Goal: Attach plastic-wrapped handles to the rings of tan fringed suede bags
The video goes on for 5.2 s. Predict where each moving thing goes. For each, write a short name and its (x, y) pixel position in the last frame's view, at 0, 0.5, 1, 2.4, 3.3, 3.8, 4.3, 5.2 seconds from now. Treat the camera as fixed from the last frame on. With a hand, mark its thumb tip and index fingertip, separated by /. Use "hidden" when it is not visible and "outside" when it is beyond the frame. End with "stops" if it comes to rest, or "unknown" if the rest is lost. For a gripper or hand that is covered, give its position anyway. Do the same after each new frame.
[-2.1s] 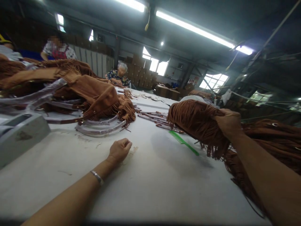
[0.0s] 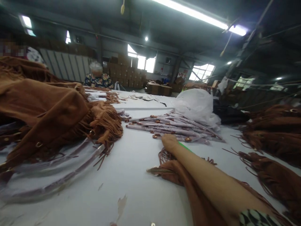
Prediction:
tan fringed suede bag: (202, 198) (202, 198) (202, 198) (202, 198) outside outside outside outside
plastic-wrapped brown handle: hidden hidden (151, 126) outside hidden outside outside hidden
right hand: (163, 139)/(163, 139) (162, 134)/(161, 134) (148, 104)/(147, 111) (119, 207)/(122, 205) (158, 176)/(155, 169) (153, 168)/(157, 169) unknown

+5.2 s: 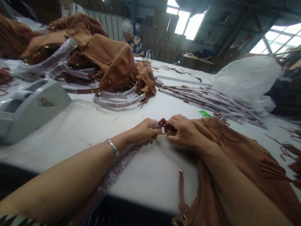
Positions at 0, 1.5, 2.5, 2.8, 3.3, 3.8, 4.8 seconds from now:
tan fringed suede bag: (235, 173) (237, 176) (238, 174) (231, 167) (230, 169) (230, 168) (237, 174)
plastic-wrapped brown handle: (118, 167) (140, 175) (118, 134) (115, 133) (113, 133) (113, 133) (123, 136)
left hand: (163, 131)/(159, 133) (169, 131)/(164, 131) (167, 133)/(161, 137) (164, 131)/(163, 135) (162, 132)/(163, 136) (163, 131)/(163, 136) (168, 133)/(167, 136)
right hand: (169, 133)/(167, 129) (171, 132)/(169, 132) (167, 135)/(168, 136) (168, 134)/(169, 135) (168, 134)/(169, 134) (168, 133)/(169, 133) (169, 136)/(171, 135)

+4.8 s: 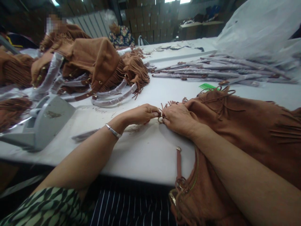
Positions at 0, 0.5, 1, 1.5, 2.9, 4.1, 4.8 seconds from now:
tan fringed suede bag: (238, 141) (235, 140) (229, 138) (226, 138) (242, 139) (240, 140) (233, 136)
plastic-wrapped brown handle: (115, 127) (117, 125) (115, 126) (117, 126) (120, 123) (120, 122) (111, 124)
left hand: (159, 116)/(161, 119) (162, 114)/(158, 120) (160, 115)/(159, 120) (159, 117)/(157, 123) (161, 112)/(159, 113) (161, 113)/(161, 116) (154, 119)/(153, 120)
right hand: (163, 118)/(166, 117) (163, 118)/(166, 116) (162, 117)/(166, 117) (162, 117)/(166, 116) (167, 108)/(170, 109) (166, 107)/(171, 111) (164, 118)/(165, 119)

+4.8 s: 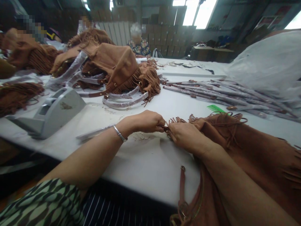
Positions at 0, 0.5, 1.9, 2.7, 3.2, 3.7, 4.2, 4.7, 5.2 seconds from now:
tan fringed suede bag: (242, 166) (234, 163) (251, 172) (263, 175) (250, 171) (248, 168) (252, 168) (249, 170) (228, 143)
plastic-wrapped brown handle: (120, 127) (120, 129) (123, 128) (133, 123) (136, 114) (138, 117) (130, 128) (138, 108) (139, 106)
left hand: (163, 131)/(161, 131) (166, 132)/(159, 133) (174, 129)/(166, 123) (174, 122)/(167, 121) (169, 124)/(164, 119) (176, 125)/(166, 119) (173, 122)/(167, 121) (165, 117)/(164, 116) (132, 94)/(132, 98)
right hand: (172, 132)/(172, 133) (172, 128)/(173, 129) (177, 122)/(177, 126) (183, 117)/(180, 121) (174, 122)/(176, 125) (179, 118)/(179, 124) (181, 116)/(178, 121) (175, 119)/(175, 117) (177, 115)/(176, 117)

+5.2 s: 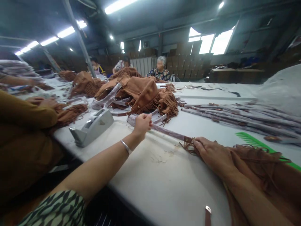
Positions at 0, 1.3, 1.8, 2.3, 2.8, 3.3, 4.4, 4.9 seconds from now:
tan fringed suede bag: (261, 185) outside outside outside outside outside outside (260, 223)
plastic-wrapped brown handle: (158, 128) (174, 130) (175, 128) (167, 125) (173, 135) (183, 146) (165, 164) (167, 157)
left hand: (152, 117)/(152, 120) (175, 108)/(174, 115) (174, 106)/(175, 113) (169, 124)/(170, 123) (167, 128)/(170, 127) (193, 155)/(193, 154) outside unknown

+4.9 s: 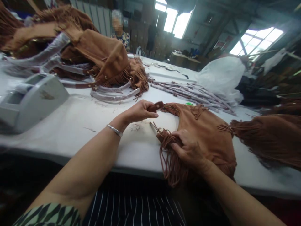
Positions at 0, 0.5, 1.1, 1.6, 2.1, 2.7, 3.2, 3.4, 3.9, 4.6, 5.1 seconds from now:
tan fringed suede bag: (202, 138) (195, 135) (192, 136) (194, 135) (203, 136) (200, 137) (203, 136) (202, 136) stops
plastic-wrapped brown handle: (149, 121) (151, 115) (147, 117) (148, 115) (150, 116) (150, 115) (150, 113) (150, 112) (146, 115) stops
right hand: (172, 143)/(170, 137) (176, 141)/(177, 136) (180, 132)/(177, 125) (163, 131)/(166, 129) (169, 142)/(169, 141) (164, 135)/(167, 134) (167, 136)/(168, 133) (167, 138)/(167, 135) (164, 140)/(167, 137) stops

